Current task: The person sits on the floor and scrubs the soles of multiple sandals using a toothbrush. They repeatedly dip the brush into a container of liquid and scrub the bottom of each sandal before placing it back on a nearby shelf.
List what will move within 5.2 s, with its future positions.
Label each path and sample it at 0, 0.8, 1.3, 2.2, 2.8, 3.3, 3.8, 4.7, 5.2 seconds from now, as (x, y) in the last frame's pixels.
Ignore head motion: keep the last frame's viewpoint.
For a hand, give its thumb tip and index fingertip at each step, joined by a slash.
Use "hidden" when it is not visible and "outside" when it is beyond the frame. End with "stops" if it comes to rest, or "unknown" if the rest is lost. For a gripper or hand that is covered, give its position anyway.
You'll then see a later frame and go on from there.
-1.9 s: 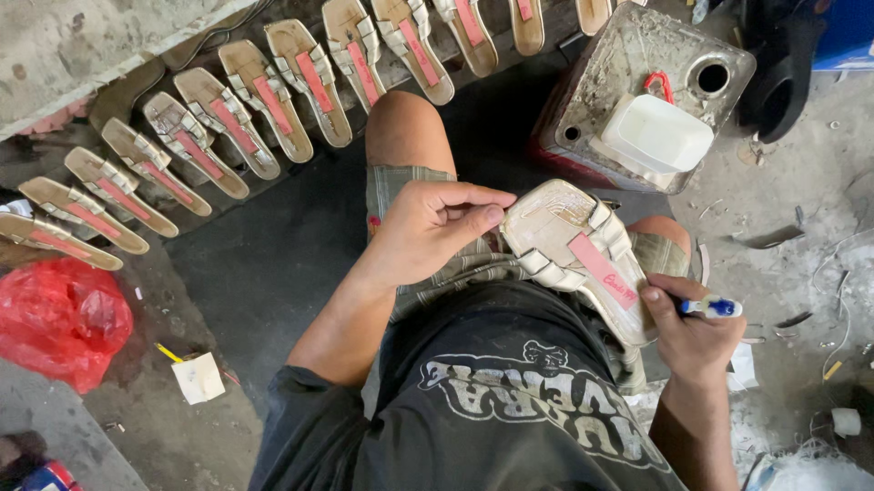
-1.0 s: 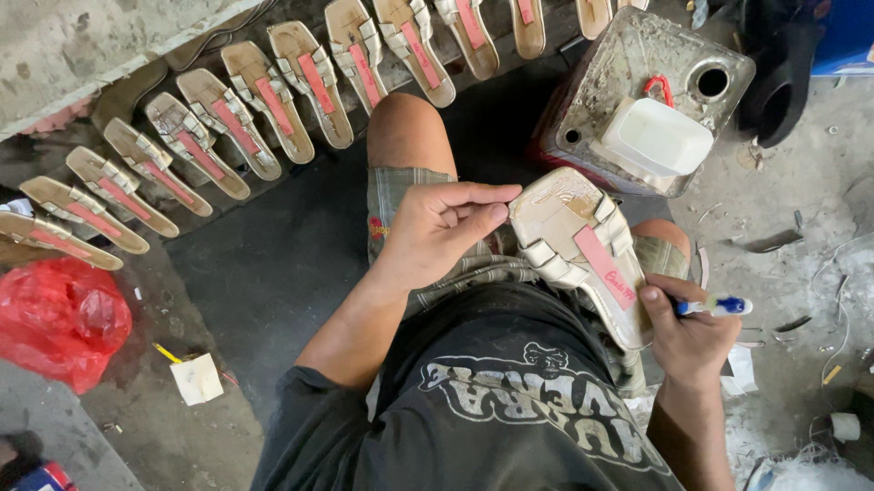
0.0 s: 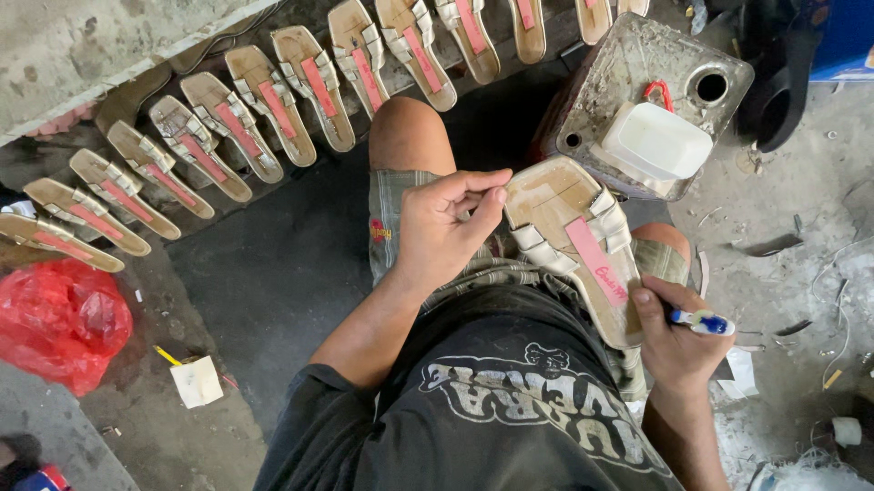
white and blue toothbrush: (698, 322) (665, 274) (680, 132) (597, 256) (598, 282) (624, 259) (623, 273) (581, 232) (581, 241)
cream strapped sandal with pink sole strip: (578, 247) (557, 250) (526, 204) (582, 257) (577, 254) (589, 290) (586, 302) (539, 269) (541, 275)
left hand: (501, 197)/(507, 175) (515, 270)/(555, 178) (533, 250)/(502, 169) (565, 313)/(569, 238) (564, 322)/(560, 215) (563, 334)/(571, 218) (559, 328)/(576, 210) (511, 204)/(547, 167) (515, 210)/(552, 174)
right hand: (643, 288)/(649, 280) (609, 280)/(602, 274) (673, 156)/(671, 148) (614, 274)/(611, 263) (614, 286)/(619, 277) (639, 259)/(649, 252) (642, 263)/(650, 258) (592, 233)/(599, 225) (597, 239)/(602, 229)

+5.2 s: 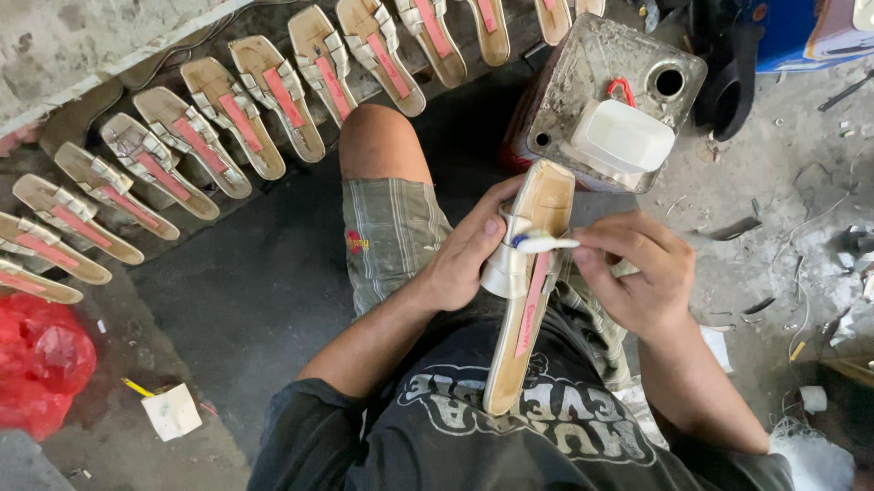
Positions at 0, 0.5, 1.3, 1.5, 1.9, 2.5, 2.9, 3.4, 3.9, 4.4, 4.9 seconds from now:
white and blue toothbrush: (565, 244) (563, 271) (588, 219) (587, 308) (671, 150) (605, 240) (579, 256) (583, 263) (580, 273) stops
cream strapped sandal with pink sole strip: (527, 281) (525, 284) (505, 305) (517, 302) (514, 283) (533, 282) (548, 294) (545, 289) (546, 285) (543, 269) (541, 267)
left hand: (497, 218)/(532, 178) (490, 212)/(527, 183) (468, 225)/(510, 213) (470, 239)/(519, 219) (489, 234)/(496, 194) (507, 247)/(500, 185) (529, 263)/(522, 192) (529, 259)/(514, 189) (523, 247)/(506, 184) (526, 237)/(495, 173) (520, 235)/(493, 170)
right hand: (580, 241)/(585, 231) (571, 269)/(574, 259) (598, 237)/(601, 231) (608, 312)/(610, 302) (631, 144)/(627, 140) (615, 245)/(614, 233) (588, 256)/(592, 248) (597, 266)/(601, 258) (594, 271)/(598, 262) stops

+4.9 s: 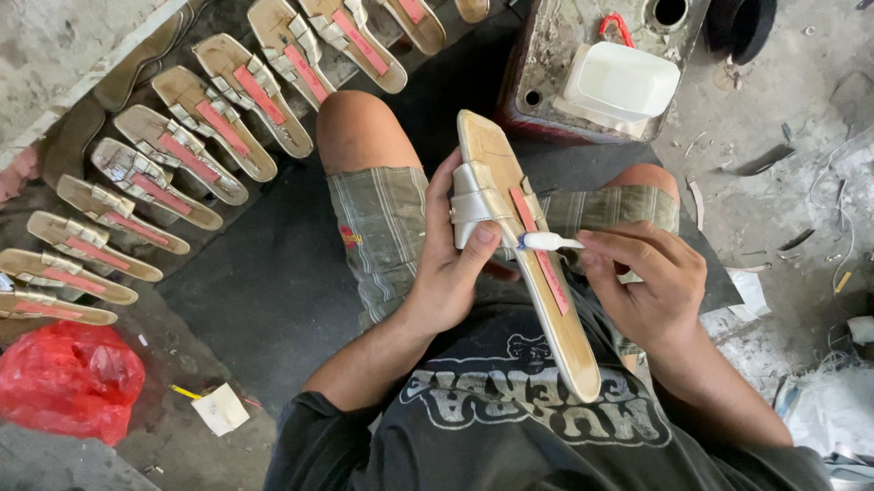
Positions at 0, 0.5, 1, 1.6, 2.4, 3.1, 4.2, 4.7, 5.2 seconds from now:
white and blue toothbrush: (571, 244) (570, 258) (589, 222) (714, 88) (537, 211) (523, 251) (708, 146) (684, 62) (614, 188)
cream strapped sandal with pink sole strip: (523, 251) (518, 261) (470, 217) (467, 191) (501, 170) (479, 151) (558, 143) (485, 159) (496, 179)
left hand: (493, 221)/(461, 149) (489, 238)/(462, 156) (426, 178)/(449, 140) (429, 157)/(483, 159) (453, 145)/(486, 109) (424, 131)/(445, 90) (540, 186)/(502, 122) (516, 206)/(480, 152) (507, 199)/(497, 177)
right hand: (587, 247)/(590, 235) (588, 257)/(587, 245) (598, 227)/(599, 218) (665, 96)/(663, 96) (553, 215)/(554, 204) (539, 247)/(538, 241) (663, 167)/(690, 148) (654, 71)/(649, 65) (630, 201)/(621, 182)

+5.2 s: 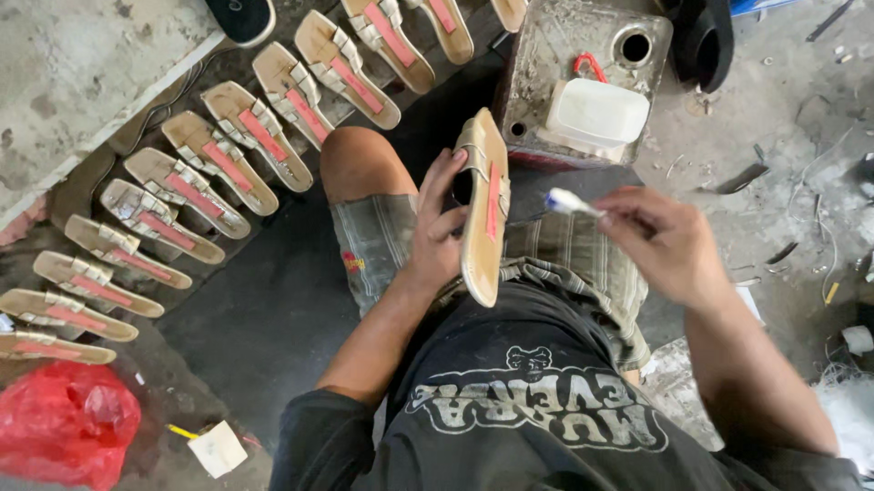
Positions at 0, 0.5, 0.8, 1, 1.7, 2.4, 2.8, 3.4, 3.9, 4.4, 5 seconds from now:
white and blue toothbrush: (591, 210) (531, 263) (537, 274) (539, 273) (564, 204) (567, 249) (563, 234) (558, 248) (552, 277) (551, 283) (582, 124)
cream strapped sandal with pink sole strip: (483, 205) (505, 207) (508, 205) (515, 206) (547, 236) (552, 214) (548, 201) (549, 201) (537, 192) (529, 208) (478, 211)
left hand: (494, 223)/(484, 202) (503, 228)/(479, 213) (502, 228)/(484, 204) (509, 239)/(490, 198) (540, 326)/(519, 210) (516, 314)/(493, 188) (489, 271)/(511, 181) (482, 247)/(507, 178) (472, 231)/(495, 173) (470, 233)/(501, 183) (528, 283)/(491, 193)
right hand: (607, 222)/(597, 205) (547, 271)/(542, 261) (550, 281)/(549, 270) (550, 280)/(552, 272) (578, 212)/(581, 203) (578, 249)/(583, 244) (580, 236)/(584, 231) (571, 252)/(574, 247) (567, 271)/(569, 267) (568, 273)/(565, 266) (581, 192)/(547, 182)

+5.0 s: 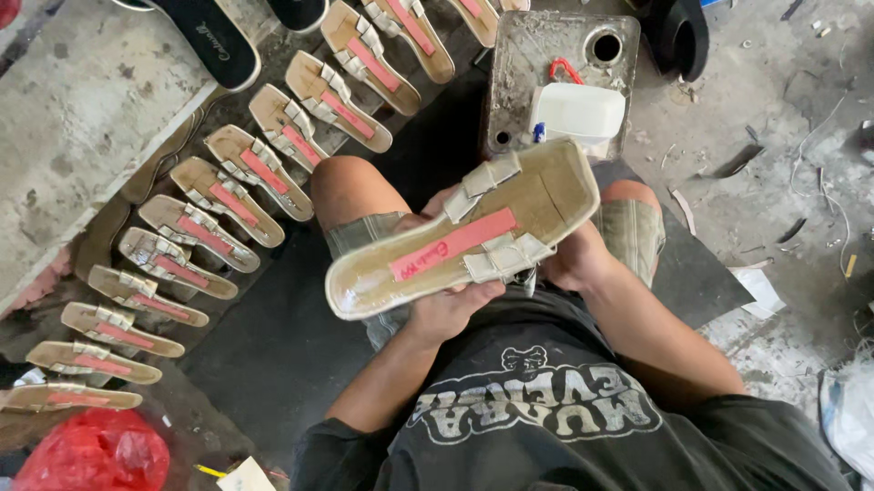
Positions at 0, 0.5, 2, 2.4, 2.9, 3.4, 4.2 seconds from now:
white and blue toothbrush: (539, 136) (532, 89) (470, 132) (485, 130) (576, 174) (677, 223) (554, 225)
cream strapped sandal with pink sole strip: (467, 232) (484, 204) hidden hidden outside hidden hidden
cream strapped sandal with black insole: (209, 37) (209, 37) (209, 37) (209, 37) (209, 37) (209, 37) (489, 214)
left hand: (503, 291)/(456, 212) (509, 325)/(467, 249) outside outside (394, 365)/(374, 348) (256, 183)/(265, 175) (494, 304)/(515, 307)
right hand: (549, 200)/(518, 195) (525, 175)/(509, 153) (448, 172)/(461, 161) (460, 167)/(470, 155) (562, 204)/(580, 196) (633, 243)/(654, 241) (525, 298)/(517, 250)

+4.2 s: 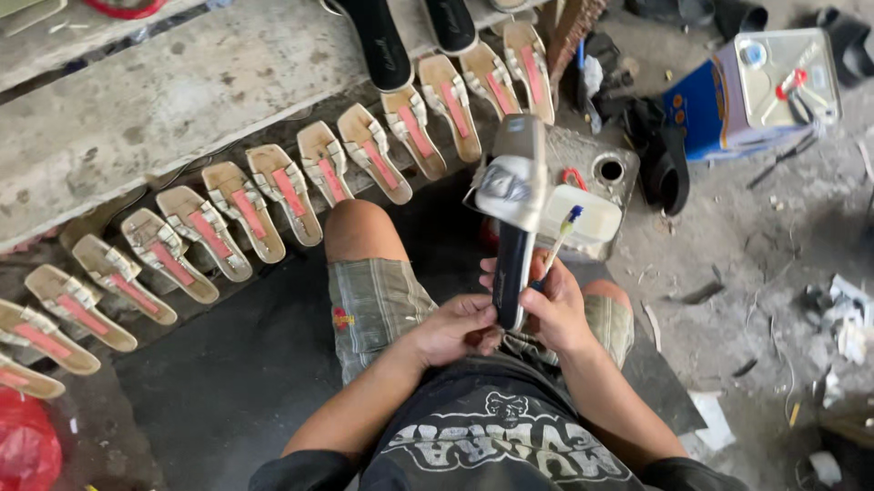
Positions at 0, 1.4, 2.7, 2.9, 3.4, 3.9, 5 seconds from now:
white and blue toothbrush: (557, 245) (611, 228) (549, 305) (531, 309) (533, 304) (542, 317) (552, 326)
cream strapped sandal with black insole: (515, 218) (616, 382) (509, 274) (512, 266) (514, 267) (527, 279) (540, 308)
left hand: (490, 310)/(506, 319) (573, 430)/(602, 404) (499, 328)/(495, 283) (509, 328)/(498, 301) (511, 331)/(501, 306) (516, 346)/(505, 287) (524, 372)/(512, 272)
right hand: (524, 296)/(522, 264) (623, 241)/(613, 228) (566, 319)/(560, 303) (548, 327)/(541, 308) (553, 323)/(547, 305) (558, 325)/(554, 314) (572, 322)/(571, 314)

